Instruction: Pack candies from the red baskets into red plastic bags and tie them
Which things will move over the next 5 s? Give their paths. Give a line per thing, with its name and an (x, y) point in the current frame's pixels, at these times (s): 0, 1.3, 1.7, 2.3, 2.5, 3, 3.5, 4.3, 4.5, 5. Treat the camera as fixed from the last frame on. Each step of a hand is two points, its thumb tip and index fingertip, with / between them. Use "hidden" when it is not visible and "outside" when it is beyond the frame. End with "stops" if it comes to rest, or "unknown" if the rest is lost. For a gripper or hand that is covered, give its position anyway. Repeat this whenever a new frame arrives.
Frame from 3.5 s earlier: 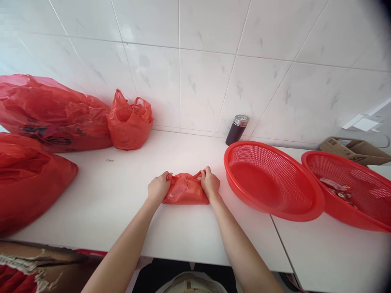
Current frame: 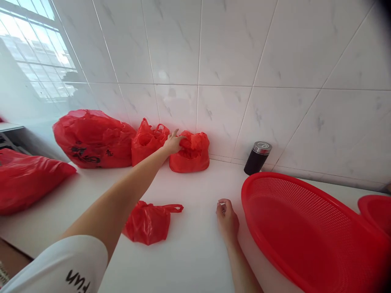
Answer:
small knotted red plastic bag: (148, 223) (148, 223) (148, 223) (148, 223) (148, 223) (134, 210) (123, 180) (117, 180) stops
orange-red bag stuffed with crumpled bags: (190, 153) (194, 155) (203, 158) (210, 157) (210, 157) (210, 159) (210, 159) (210, 162) (211, 158) (214, 162)
red bag stuffed with folded bags: (29, 181) hidden (72, 128) (179, 151) (175, 153) stops
thin red plastic bag: hidden hidden hidden hidden hidden hidden hidden (232, 131) (252, 126) (230, 267)
red perforated plastic basket: (377, 212) (377, 212) (377, 212) (377, 212) (377, 212) outside (316, 255) (297, 240) stops
right hand: (220, 205)/(219, 204) (198, 162)/(199, 160) (212, 168)/(213, 165) (211, 170)/(213, 160) (209, 168)/(214, 154) (282, 239)/(276, 225) (241, 241)/(242, 228) (249, 113)/(246, 115) (263, 105)/(259, 110) (258, 217)/(238, 214)

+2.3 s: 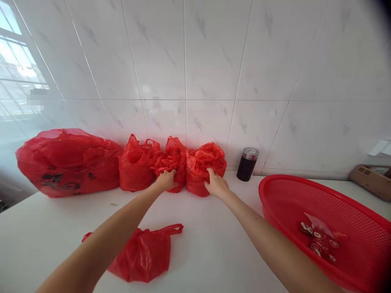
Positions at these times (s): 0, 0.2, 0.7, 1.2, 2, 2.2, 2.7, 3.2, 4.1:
small knotted red plastic bag: (142, 255) (142, 255) (124, 240) (110, 206) (103, 206) stops
thin red plastic bag: hidden hidden hidden hidden (224, 142) (243, 139) outside (239, 286) outside
red perforated plastic basket: (327, 232) (327, 232) outside (339, 275) (303, 244) stops
left hand: (178, 182)/(176, 174) (168, 198)/(169, 178) (110, 225)/(115, 221) (105, 202)/(105, 192) (203, 197)/(204, 181) (205, 194)/(204, 180) (159, 244)/(163, 245) outside/(203, 279) outside/(149, 279)
right hand: (207, 182)/(208, 171) (206, 180)/(208, 165) (286, 245)/(278, 231) (249, 255)/(247, 239) (237, 126)/(234, 127) (251, 120)/(247, 124) (268, 231)/(248, 230) unknown

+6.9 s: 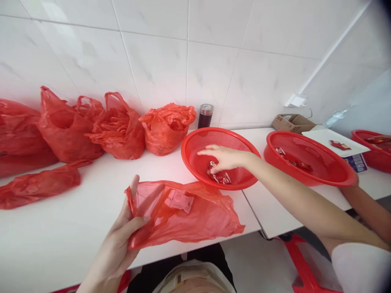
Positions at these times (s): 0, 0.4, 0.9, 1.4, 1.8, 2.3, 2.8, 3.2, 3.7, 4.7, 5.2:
thin red plastic bag: (183, 214) (184, 215) (185, 213) (177, 207) (172, 208) (168, 213) (160, 210) (151, 211) (161, 198) (155, 195) (131, 219)
bunch of red and white wrapped candies: (220, 174) (221, 170) (206, 174) (173, 197) (171, 198) (164, 200) (152, 216) hidden hidden hidden hidden
red and white wrapped candy: hidden hidden hidden hidden (215, 165) (159, 210) hidden hidden hidden hidden hidden
left hand: (150, 214)/(133, 183) (154, 213)/(136, 185) (156, 206)/(138, 180) (148, 206)/(132, 181) (143, 203)/(136, 183) (124, 214)/(127, 194) (88, 218)/(89, 211) (35, 142)/(52, 156) (157, 169)/(156, 170) (129, 174)/(144, 165) (86, 219)/(97, 227)
right hand: (214, 175)/(199, 155) (221, 177)/(214, 174) (200, 170)/(201, 167) (191, 165)/(186, 160) (218, 172)/(216, 167) (169, 212)/(165, 191) (223, 169)/(205, 164) (212, 143)/(199, 134) (78, 161)/(69, 157) (147, 161)/(140, 159) (169, 172)/(170, 183)

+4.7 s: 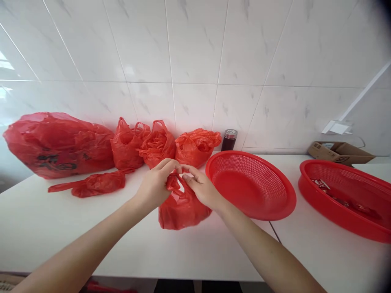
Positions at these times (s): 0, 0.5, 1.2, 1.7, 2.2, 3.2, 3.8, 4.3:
small knotted red plastic bag: (98, 184) (98, 184) (98, 184) (98, 184) (98, 184) (98, 184) (74, 189) (59, 194)
thin red plastic bag: (182, 205) (159, 224) (169, 204) (172, 206) (173, 205) (106, 196) (106, 196) (108, 200)
left hand: (168, 182)/(180, 176) (132, 213)/(136, 223) (160, 187)/(161, 190) (157, 194)/(157, 193) (148, 187)/(150, 184) (101, 175)/(103, 175) (78, 186)/(74, 185) (110, 185)/(108, 184)
right hand: (183, 173)/(176, 171) (196, 186)/(196, 197) (182, 184)/(183, 186) (189, 184)/(189, 185) (190, 180)/(191, 183) (189, 181)/(191, 180) (187, 182)/(189, 182) (187, 182)/(189, 183)

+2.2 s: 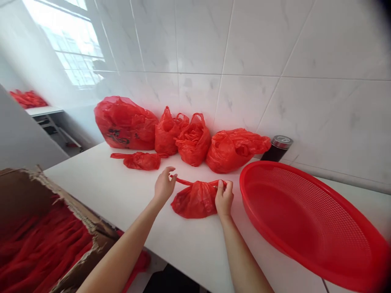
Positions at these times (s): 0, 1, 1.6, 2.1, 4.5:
small knotted red plastic bag: (142, 161) (142, 161) (125, 158) (118, 164) (118, 164)
thin red plastic bag: (197, 200) (145, 172) (145, 172) (145, 175) (139, 166)
left hand: (178, 176)/(180, 173) (144, 154)/(146, 154) (128, 157)/(126, 156) (149, 163)/(148, 162) (249, 139)/(248, 129)
right hand: (221, 182)/(221, 184) (218, 182)/(221, 182) (216, 182)/(218, 183) (216, 182)/(217, 183) outside

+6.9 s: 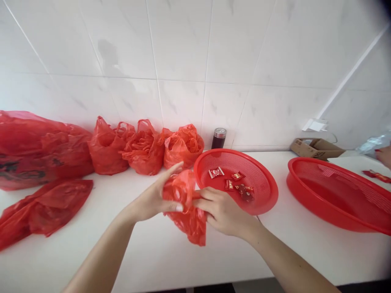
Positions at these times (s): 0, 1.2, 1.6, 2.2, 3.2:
thin red plastic bag: (186, 203) (169, 225) (172, 229) (163, 223) (189, 236)
bunch of red wrapped candies: (220, 176) (220, 176) (212, 170) (171, 217) (194, 235)
left hand: (182, 209)/(181, 166) (141, 221)/(140, 202) (138, 223)/(138, 206) (144, 216)/(137, 196) (156, 221)/(143, 196)

